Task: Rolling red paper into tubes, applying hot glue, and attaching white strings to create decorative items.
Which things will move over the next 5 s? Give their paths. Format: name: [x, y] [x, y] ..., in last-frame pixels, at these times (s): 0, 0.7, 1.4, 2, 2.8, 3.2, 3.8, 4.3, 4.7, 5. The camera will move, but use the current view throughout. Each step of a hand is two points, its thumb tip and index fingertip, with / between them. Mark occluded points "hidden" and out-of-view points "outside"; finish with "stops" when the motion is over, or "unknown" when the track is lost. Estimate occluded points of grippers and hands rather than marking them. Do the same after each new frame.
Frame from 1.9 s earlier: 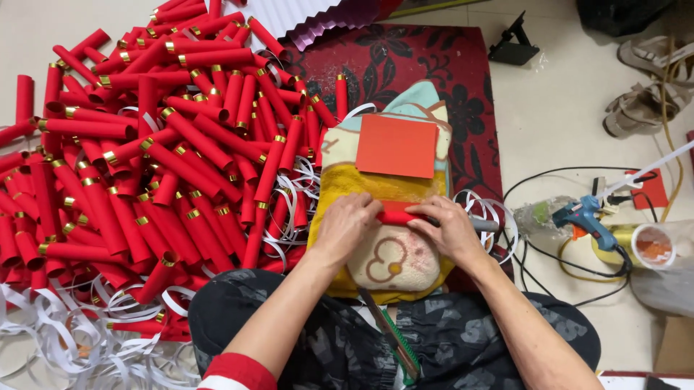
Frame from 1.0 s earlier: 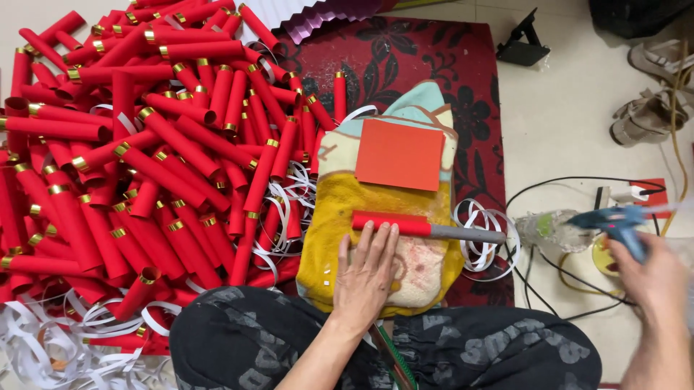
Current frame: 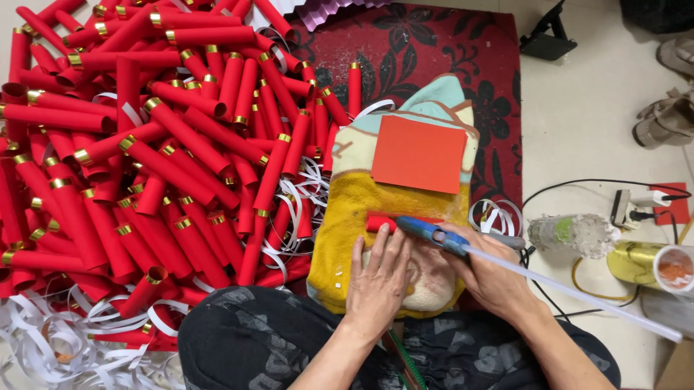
gray rod: [503, 241] [488, 238] [470, 229] [503, 257] [392, 301] [396, 325] [370, 334] [385, 327] [382, 325] [375, 317]
red paper tube: [393, 224] [411, 226] [414, 222] [463, 241] [403, 215] [428, 242] [427, 235] [426, 244] [425, 242] [413, 234]
blue hot glue gun: [439, 235] [610, 250] [627, 249] stops
gold tape roll with white backing: [496, 220] [496, 220] [496, 220] [496, 220] [497, 247] [502, 251] [487, 262] [517, 269] stops
left hand: [411, 267]/[410, 237] [418, 268]/[420, 228] [416, 252]/[422, 217] [411, 251]/[409, 209] [409, 205]/[418, 197] [436, 231]/[450, 227] [435, 250]/[440, 226] [436, 249]/[446, 228] [435, 250]/[441, 225] [418, 235]/[428, 204]
right hand: [444, 255]/[440, 227] [600, 275]/[596, 288] [473, 244]/[472, 224] [493, 262]/[485, 243] [503, 210]/[489, 206] [528, 228]/[526, 226] [473, 269]/[466, 258] [458, 261]/[460, 257] [463, 255]/[462, 251] [478, 249]/[469, 248]

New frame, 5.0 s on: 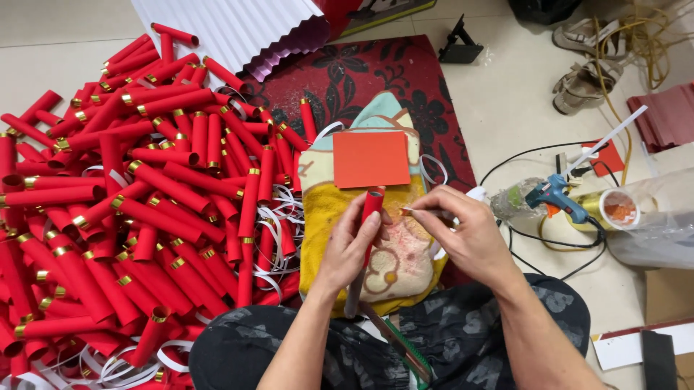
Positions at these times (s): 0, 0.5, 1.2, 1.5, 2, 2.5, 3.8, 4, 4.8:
gray rod: [355, 292] [348, 301] [346, 309] [360, 305] [367, 307] [376, 302] [441, 267] [439, 264] [408, 258]
red paper tube: [370, 217] [371, 219] [355, 256] [370, 257] [374, 258] [380, 263] [396, 244] [390, 244] [382, 246]
green utility knife: [399, 344] [399, 344] [399, 344] [399, 344] [399, 344] [399, 344] [399, 344] [399, 344] [400, 245]
gold tape roll with white backing: [450, 217] [439, 207] [442, 228] [451, 227] [445, 227] [444, 226] [465, 230] stops
left hand: [373, 215]/[376, 191] [375, 219]/[382, 192] [357, 236]/[367, 223] [369, 234]/[383, 217] [370, 230]/[388, 224] [384, 239]/[389, 221] [379, 228]/[393, 221] [366, 229]/[379, 218] [364, 240]/[379, 215]
right hand: [413, 210]/[407, 211] [388, 210]/[386, 210] [444, 241]/[450, 243] [438, 230]/[450, 229] [425, 220]/[430, 223] [412, 225]/[418, 229] [394, 192]/[396, 186] [418, 175]/[424, 160] [401, 260]/[393, 227]

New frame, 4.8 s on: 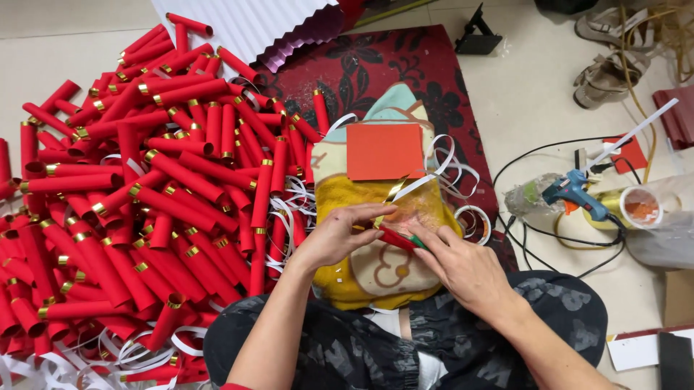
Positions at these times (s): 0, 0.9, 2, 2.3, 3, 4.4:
gray rod: [425, 252] [371, 283] [523, 218] [508, 220] [426, 230] [477, 216]
red paper tube: [397, 239] [341, 226] [257, 170] stops
red paper sheet rolled into a tube: hidden [387, 149] [390, 154] [391, 155] [392, 213] [396, 220]
green utility knife: [414, 239] [426, 346] stops
left hand: [381, 233]/[396, 208] [335, 187]/[309, 145] [379, 192]/[377, 163] [364, 186]/[375, 172] [379, 233]/[374, 231] [379, 239]/[376, 226]
right hand: [417, 254]/[410, 221] [427, 316]/[427, 285] [527, 244]/[512, 232] [514, 244]/[503, 241] [447, 233]/[439, 224] [408, 233]/[407, 219]

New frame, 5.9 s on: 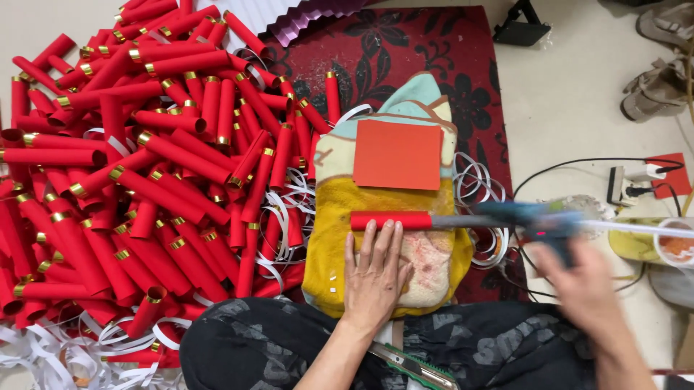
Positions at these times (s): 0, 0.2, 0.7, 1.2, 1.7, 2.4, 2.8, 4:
gray rod: [453, 221] [460, 220] [478, 218] [444, 219] [472, 217] [508, 230] [527, 260] [359, 297]
red paper sheet rolled into a tube: [390, 221] [374, 220] [379, 220] [393, 219] [394, 216] [399, 218] [484, 245] [365, 209]
blue hot glue gun: [537, 221] [430, 222] [442, 220] [491, 221] [622, 224] stops
left hand: [410, 264]/[401, 225] [411, 263]/[399, 229] [411, 262]/[400, 223] [413, 263]/[404, 225] [411, 247]/[406, 212] [412, 248]/[362, 200] [409, 257]/[360, 199] [367, 195]/[383, 191]
right hand: [536, 250]/[537, 251] [435, 245]/[434, 218] [450, 242]/[459, 216] [496, 247]/[514, 238] [622, 245]/[657, 227] [431, 226]/[423, 213] [516, 264]/[508, 245] [509, 200]/[510, 194]

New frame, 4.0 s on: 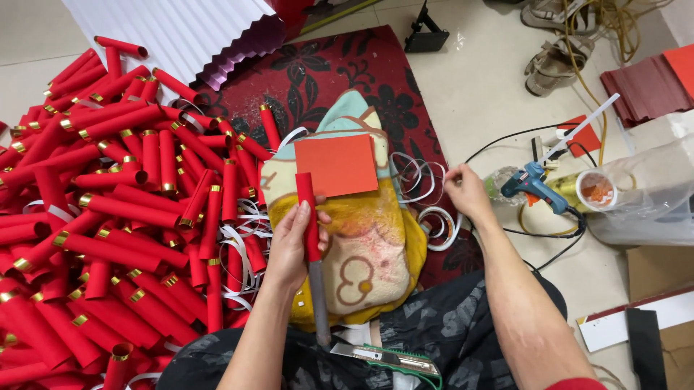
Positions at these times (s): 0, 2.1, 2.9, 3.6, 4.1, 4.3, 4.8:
gray rod: [319, 298] hidden hidden hidden hidden [343, 319] [350, 327]
red paper sheet rolled into a tube: [308, 217] [275, 201] [356, 230] [357, 244] [367, 252] [367, 262] [365, 271]
gold tape roll with white backing: [437, 227] [412, 223] [429, 213] [433, 213] stops
thin looped backing strip: [418, 179] [119, 251] stops
left hand: [306, 204]/[322, 197] [271, 231]/[283, 212] [374, 237]/[372, 214] [380, 238]/[366, 217] [365, 236]/[377, 228] [365, 240]/[372, 237] [365, 247]/[365, 240]
right hand: [445, 184]/[446, 178] [400, 222]/[404, 228] [382, 230]/[393, 235] [392, 230]/[405, 240] [388, 241]/[398, 242] [384, 247]/[397, 244] [382, 244]/[395, 246]

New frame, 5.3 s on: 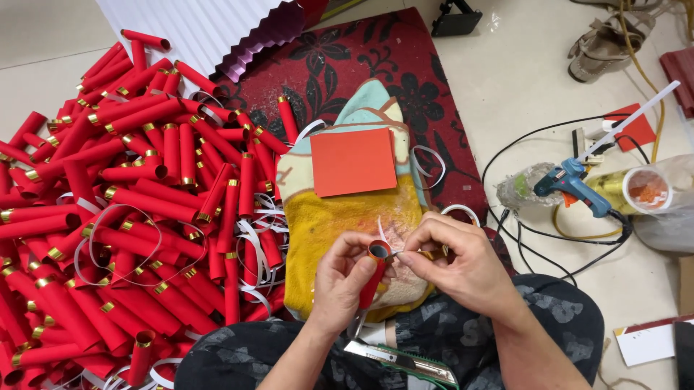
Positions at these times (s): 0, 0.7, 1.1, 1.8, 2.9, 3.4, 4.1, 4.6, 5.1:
gray rod: [356, 325] [367, 333] [433, 291] [379, 295] hidden [335, 324] [477, 202] [449, 202] [394, 245]
red paper sheet rolled into a tube: [372, 275] [375, 282] [382, 247] [345, 269] [331, 294] [285, 272] hidden hidden hidden
red paper sheet: hidden hidden hidden hidden hidden [349, 167] [349, 167] [352, 163] [361, 247]
green utility knife: [403, 362] [403, 362] [403, 362] [403, 362] [364, 270] [404, 352] stops
gold tape roll with white backing: [459, 221] [460, 222] [461, 240] [456, 228] stops
left hand: [373, 259]/[375, 247] [379, 259]/[390, 245] [348, 222]/[357, 203] [321, 248]/[338, 232] [310, 280]/[321, 227] [255, 227]/[221, 191] [288, 196]/[299, 172] [343, 192]/[340, 188] [350, 274]/[348, 275]
right hand: [398, 254]/[409, 259] [392, 256]/[400, 260] [386, 214]/[388, 207] [375, 306]/[389, 293] [357, 292]/[346, 256] [352, 340]/[355, 300] [489, 241]/[482, 222] [472, 249]/[466, 223] [429, 256]/[422, 236]

